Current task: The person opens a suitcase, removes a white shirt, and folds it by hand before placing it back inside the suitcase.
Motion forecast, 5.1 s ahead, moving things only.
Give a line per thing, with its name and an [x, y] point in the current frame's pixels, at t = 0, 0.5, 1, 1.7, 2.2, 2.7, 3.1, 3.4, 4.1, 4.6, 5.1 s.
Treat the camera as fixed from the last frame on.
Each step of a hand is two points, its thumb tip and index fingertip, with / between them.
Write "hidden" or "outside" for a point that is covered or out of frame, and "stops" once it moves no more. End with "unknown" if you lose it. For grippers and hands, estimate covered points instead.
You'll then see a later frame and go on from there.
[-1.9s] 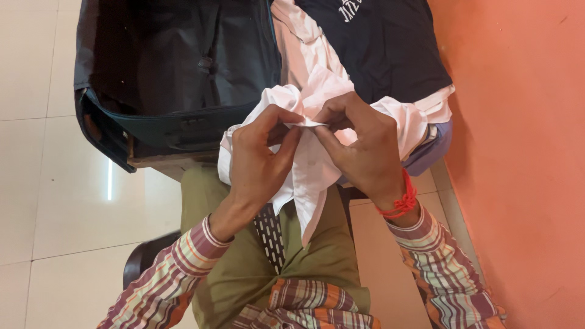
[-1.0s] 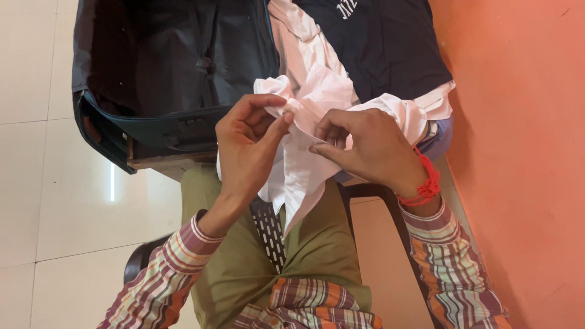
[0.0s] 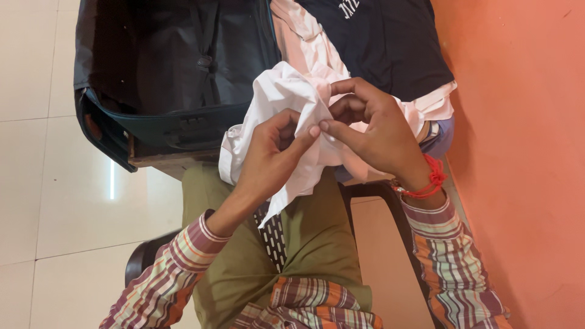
left hand: [315, 130]/[316, 134] [314, 130]/[309, 137] [311, 125]/[309, 138] [306, 124]/[307, 125] [305, 121]/[304, 129] [301, 122]/[299, 122] [301, 123]/[278, 100] [303, 124]/[279, 105] [320, 142]/[296, 90] [309, 130]/[308, 128] [317, 135]/[315, 131]
right hand: [324, 125]/[326, 95] [328, 127]/[328, 89] [328, 127]/[325, 88] [316, 129]/[319, 89] [308, 128]/[313, 91] [304, 129]/[312, 93] [308, 129]/[316, 91] [316, 124]/[317, 91] [326, 117]/[333, 116] [353, 126]/[334, 111] [324, 135]/[322, 108]

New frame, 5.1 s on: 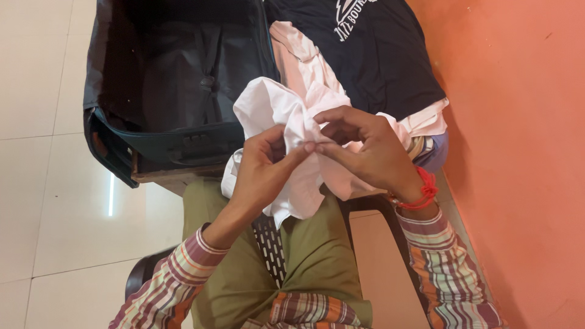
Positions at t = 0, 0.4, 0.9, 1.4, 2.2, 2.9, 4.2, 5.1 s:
left hand: [312, 148]/[310, 144] [304, 142]/[302, 141] [306, 142]/[291, 131] [311, 144]/[298, 134] [311, 143]/[300, 136] [295, 135]/[300, 134] [296, 138]/[274, 125] [302, 145]/[284, 124]
right hand: [319, 148]/[316, 122] [322, 151]/[327, 138] [329, 132]/[330, 109] [320, 140]/[325, 107] [324, 141]/[321, 111] [303, 141]/[308, 114] [310, 146]/[304, 117] [312, 146]/[309, 120]

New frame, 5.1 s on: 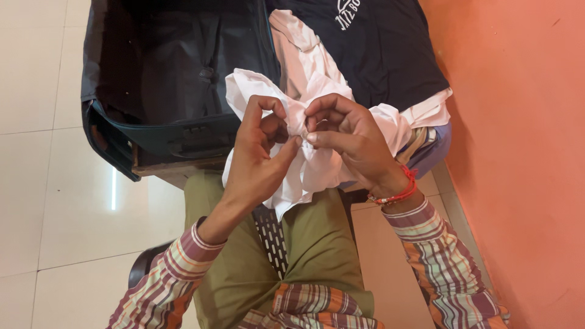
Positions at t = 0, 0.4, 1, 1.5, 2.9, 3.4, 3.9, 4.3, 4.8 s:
white button-up shirt: [304, 144] [307, 146] [303, 144] [303, 140] [306, 141] [305, 146] [314, 130] [324, 134] [307, 201]
left hand: [302, 138]/[283, 116] [299, 132]/[282, 110] [298, 135]/[280, 108] [280, 117]/[267, 93] [278, 146]/[263, 70] [301, 157]/[298, 88] [254, 119]/[232, 89] [245, 109]/[236, 103] [262, 134]/[259, 144]
right hand: [313, 139]/[309, 113] [311, 129]/[305, 114] [307, 137]/[308, 129] [311, 156]/[311, 140] [330, 126]/[334, 118] [314, 135]/[320, 103] [396, 80]/[394, 77] [454, 67]/[434, 85] [344, 168]/[328, 151]

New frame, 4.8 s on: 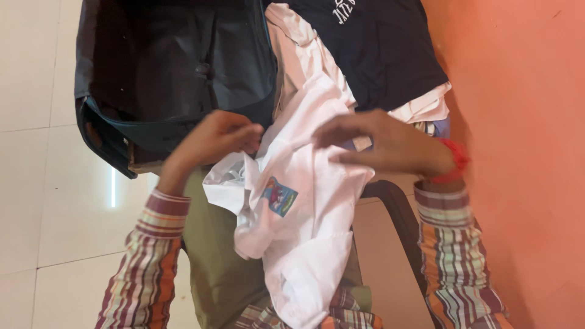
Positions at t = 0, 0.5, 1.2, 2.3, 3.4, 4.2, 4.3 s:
white button-up shirt: [302, 196] [299, 198] [277, 172] [238, 122] [246, 219] stops
left hand: [257, 131]/[255, 141] [291, 164]/[279, 157] [225, 91]/[234, 96] [49, 65]/[76, 26] [93, 251]/[59, 244] [166, 177]/[165, 170] [149, 222]/[155, 214]
right hand: [336, 162]/[321, 145] [316, 121]/[317, 126] [298, 165]/[289, 131] [383, 70]/[380, 59] [359, 203]/[346, 187] [332, 172]/[325, 159] [341, 203]/[335, 200]

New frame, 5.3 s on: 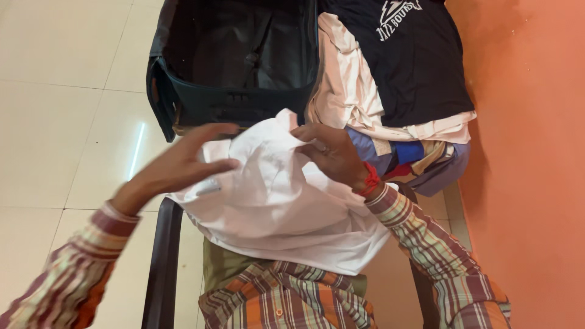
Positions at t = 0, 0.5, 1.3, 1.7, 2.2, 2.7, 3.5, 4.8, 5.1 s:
white button-up shirt: [279, 201] [284, 209] [287, 216] [280, 202] [266, 179] [279, 162] [292, 137] [274, 150] [275, 150]
left hand: [237, 165]/[232, 134] [260, 155]/[274, 141] [252, 164]/[223, 138] [231, 106]/[234, 93] outside unknown
right hand: [299, 151]/[299, 139] [295, 174]/[286, 154] [317, 152]/[318, 143] [304, 190]/[304, 171] [336, 222]/[326, 189] [422, 159]/[421, 148] [424, 83]/[422, 81] [359, 216]/[362, 203] [346, 238]/[348, 217]

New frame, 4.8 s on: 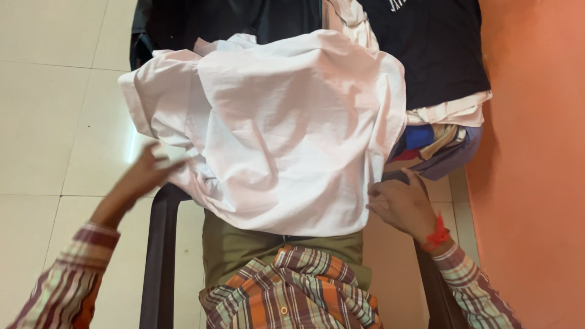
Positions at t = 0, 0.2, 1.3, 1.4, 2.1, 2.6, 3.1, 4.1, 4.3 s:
white button-up shirt: [279, 135] [280, 136] [265, 149] [263, 150] [252, 157] [258, 151] [258, 144] [268, 105] [270, 107]
left hand: [182, 160]/[156, 143] [194, 183]/[186, 173] [103, 265]/[95, 247] [103, 263]/[93, 246] [83, 255]/[72, 240] [65, 255]/[56, 238] [95, 188]/[97, 172] [158, 25]/[138, 16] [163, 27]/[142, 13]
right hand: [369, 206]/[372, 193] [354, 228]/[356, 206] [363, 238]/[363, 205] [363, 230]/[363, 206] [358, 189]/[362, 187] [362, 193]/[359, 194] [355, 207]/[356, 209] [407, 123]/[403, 122] [413, 121]/[411, 114]

